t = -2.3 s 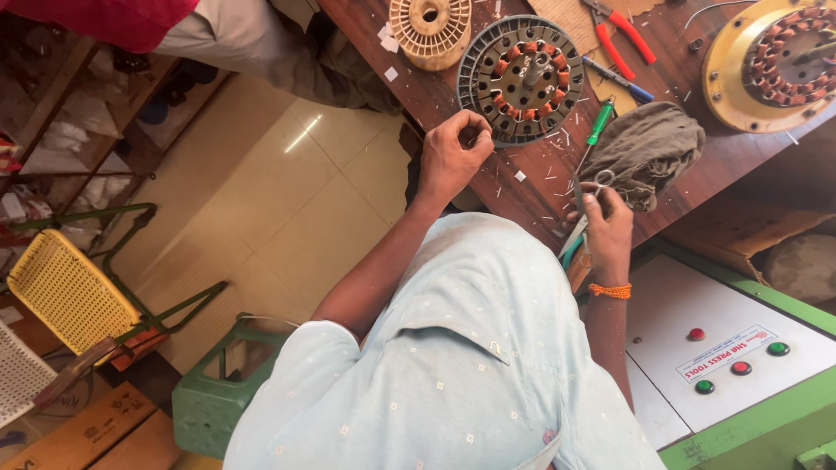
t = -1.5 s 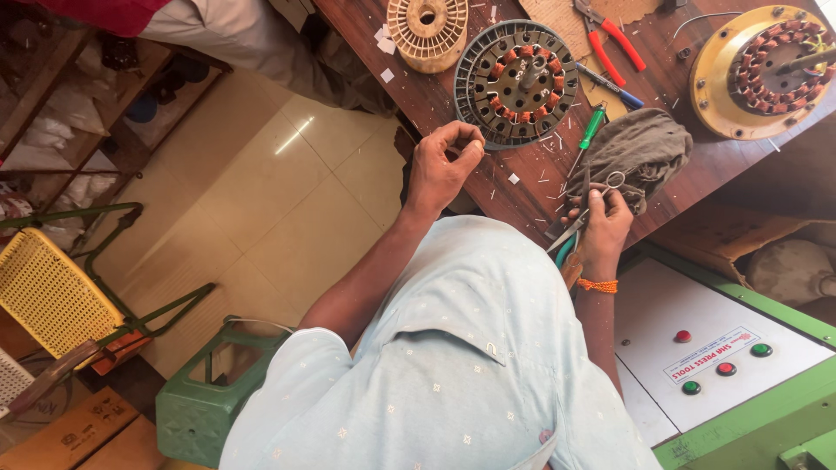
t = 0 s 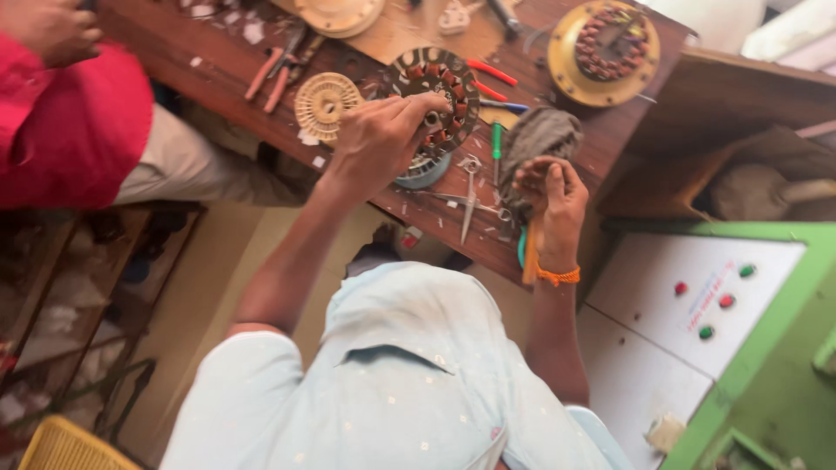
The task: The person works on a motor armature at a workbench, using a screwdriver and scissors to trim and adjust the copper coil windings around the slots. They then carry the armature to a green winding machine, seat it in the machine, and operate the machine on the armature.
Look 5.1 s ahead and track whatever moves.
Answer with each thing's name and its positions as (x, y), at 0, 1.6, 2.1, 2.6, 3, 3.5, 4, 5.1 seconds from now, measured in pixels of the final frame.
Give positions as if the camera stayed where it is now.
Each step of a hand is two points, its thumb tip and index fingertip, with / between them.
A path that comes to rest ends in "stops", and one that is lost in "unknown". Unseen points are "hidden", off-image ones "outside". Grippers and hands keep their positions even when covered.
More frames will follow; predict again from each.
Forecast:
motor armature with copper coils: (431, 102) hidden outside outside outside outside outside outside
left hand: (428, 132)/(437, 113) outside (778, 360)/(758, 369) (773, 363)/(758, 377) (774, 362)/(759, 377) outside outside outside

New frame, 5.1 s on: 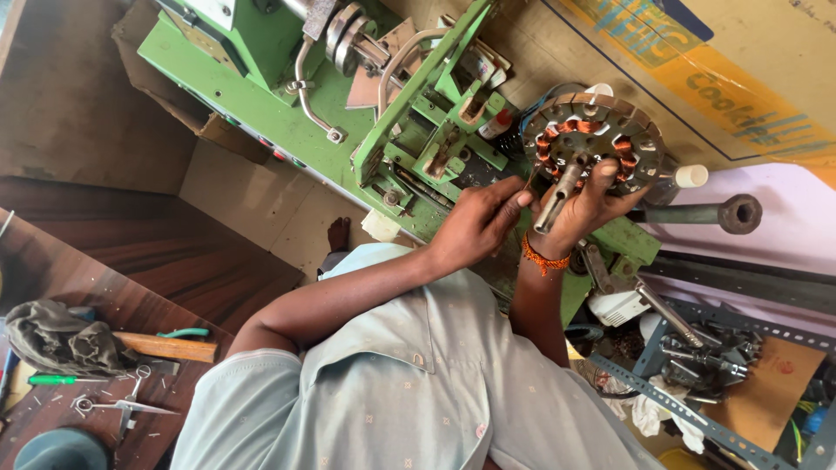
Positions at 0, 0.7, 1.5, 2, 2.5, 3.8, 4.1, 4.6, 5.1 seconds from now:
motor armature with copper coils: (590, 146) (519, 110) (483, 112) (485, 119) (481, 129) (483, 125) (490, 122) (488, 118) (494, 125)
left hand: (528, 196)/(524, 211) (498, 165)/(513, 182) (498, 225)/(512, 243) (273, 140)/(291, 141) (287, 126)/(299, 130) (457, 126)/(451, 89) (469, 131)/(457, 90) (465, 127)/(447, 67) (469, 130)/(451, 77)
right hand: (616, 166)/(643, 143) (535, 121)/(565, 96) (483, 114)/(513, 88) (476, 125)/(508, 100) (464, 133)/(493, 112) (473, 120)/(491, 98) (495, 120)/(498, 99) (496, 114)/(506, 93) (499, 128)/(519, 108)

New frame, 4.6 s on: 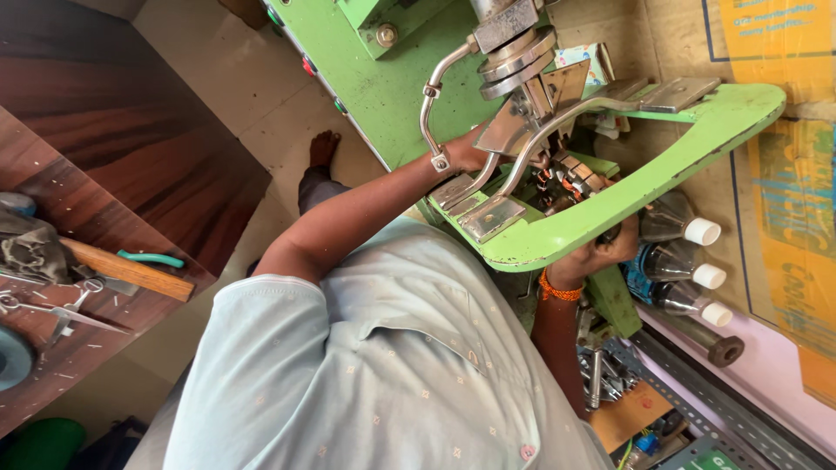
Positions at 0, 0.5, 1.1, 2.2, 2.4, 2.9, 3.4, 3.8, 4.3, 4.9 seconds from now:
motor armature with copper coils: (575, 185) (573, 189) (470, 161) (553, 185) (560, 189) (558, 182) (557, 160) (552, 157) (548, 158) (561, 163)
steel clamp lever handle: (596, 379) (596, 379) hidden hidden (584, 368) (577, 374) (562, 374) (555, 371) (548, 369) (595, 398)
left hand: (541, 170)/(552, 91) (542, 173)/(547, 100) (454, 148)/(453, 96) (508, 157)/(523, 119) (537, 152)/(542, 101) (528, 135)/(541, 82) (523, 118)/(532, 100) (437, 64)/(482, 73) (399, 54)/(479, 77) (385, 47)/(471, 69)
right hand: (596, 205)/(613, 182) (589, 216)/(610, 194) (626, 369)/(606, 353) unknown

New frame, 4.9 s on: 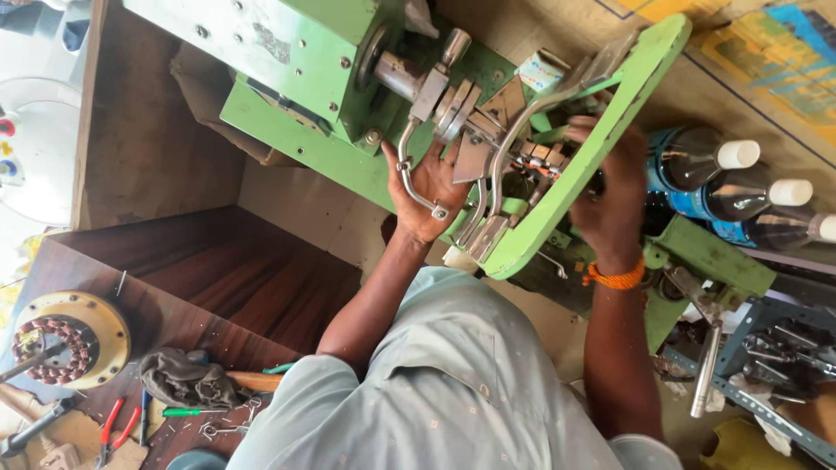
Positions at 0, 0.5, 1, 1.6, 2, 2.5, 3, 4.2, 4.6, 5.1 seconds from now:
steel clamp lever handle: (705, 369) (727, 348) (741, 334) (705, 358) (692, 349) (695, 345) (698, 348) (664, 358) stops
left hand: (379, 143)/(452, 122) (396, 147)/(462, 125) (354, 178)/(384, 163) (314, 171)/(340, 170) (397, 221)/(399, 198) (440, 225)/(463, 216) (473, 216)/(476, 201) (495, 224)/(508, 205) (463, 223)/(469, 204) (430, 60)/(450, 44)
right hand: (564, 178)/(579, 147) (557, 161)/(559, 138) (750, 314)/(751, 306) (725, 357)/(677, 372) (709, 353)/(660, 366) (699, 354)/(655, 360) (680, 358)/(659, 358) (514, 215)/(523, 184) (533, 225)/(540, 219) (602, 220)/(601, 226)

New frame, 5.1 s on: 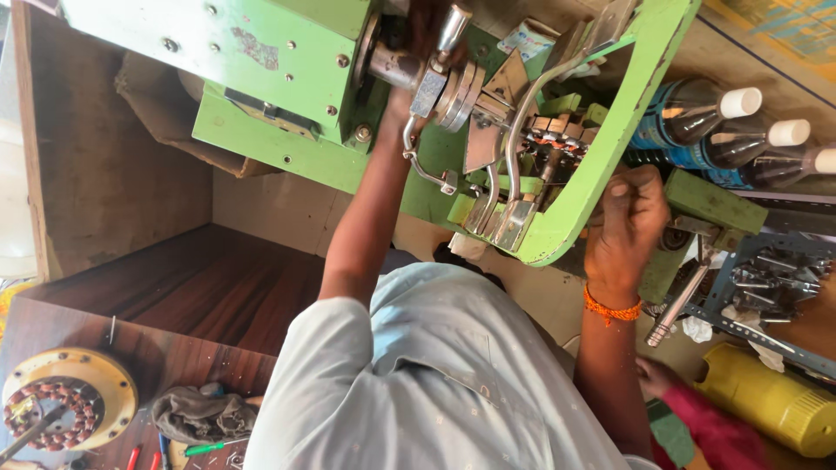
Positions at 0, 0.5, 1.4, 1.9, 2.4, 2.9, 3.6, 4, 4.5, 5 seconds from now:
curved steel winding flyer arm: (409, 138) (489, 49) (444, 103) (417, 136) (466, 29) (444, 78) (413, 147) stops
left hand: (416, 41)/(435, 22) (410, 111)/(415, 91) unknown
right hand: (618, 184)/(615, 190) (551, 208)/(559, 200) (575, 187)/(584, 186) (610, 174)/(611, 179) (559, 168)/(570, 158) (556, 158)/(569, 156) (563, 162)/(573, 159) (568, 161)/(579, 156) (564, 164)/(568, 166) (575, 169)/(578, 156)

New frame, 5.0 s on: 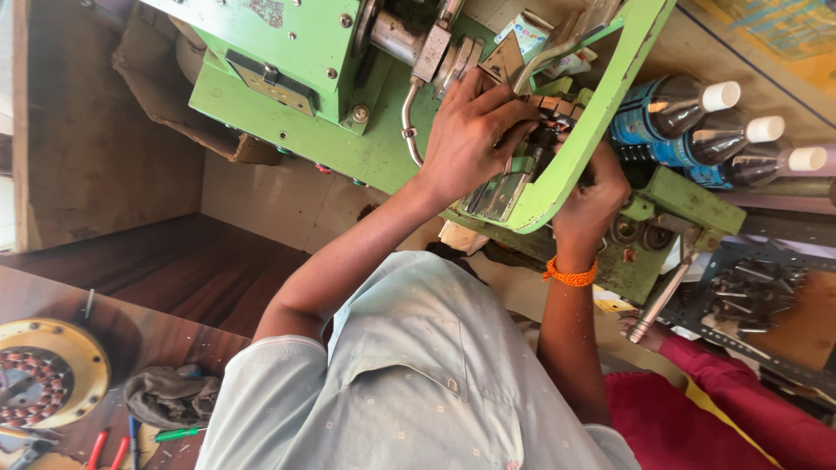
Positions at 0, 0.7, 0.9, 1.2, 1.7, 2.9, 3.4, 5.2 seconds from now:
curved steel winding flyer arm: (406, 115) (406, 115) (406, 115) (406, 115) (406, 115) (433, 49) (403, 113) (413, 117)
left hand: (529, 130)/(533, 114) (526, 146)/(533, 133) (533, 144)/(536, 130) (478, 161)/(478, 150) (473, 205)/(473, 184) (419, 91)/(418, 69) (451, 195)/(447, 158) unknown
right hand: (562, 153)/(566, 141) (538, 138)/(550, 116) (544, 143)/(550, 124) (559, 139)/(565, 129) (553, 146)/(557, 141) (555, 154)/(560, 158) (557, 153)/(561, 153) (537, 125)/(539, 127)

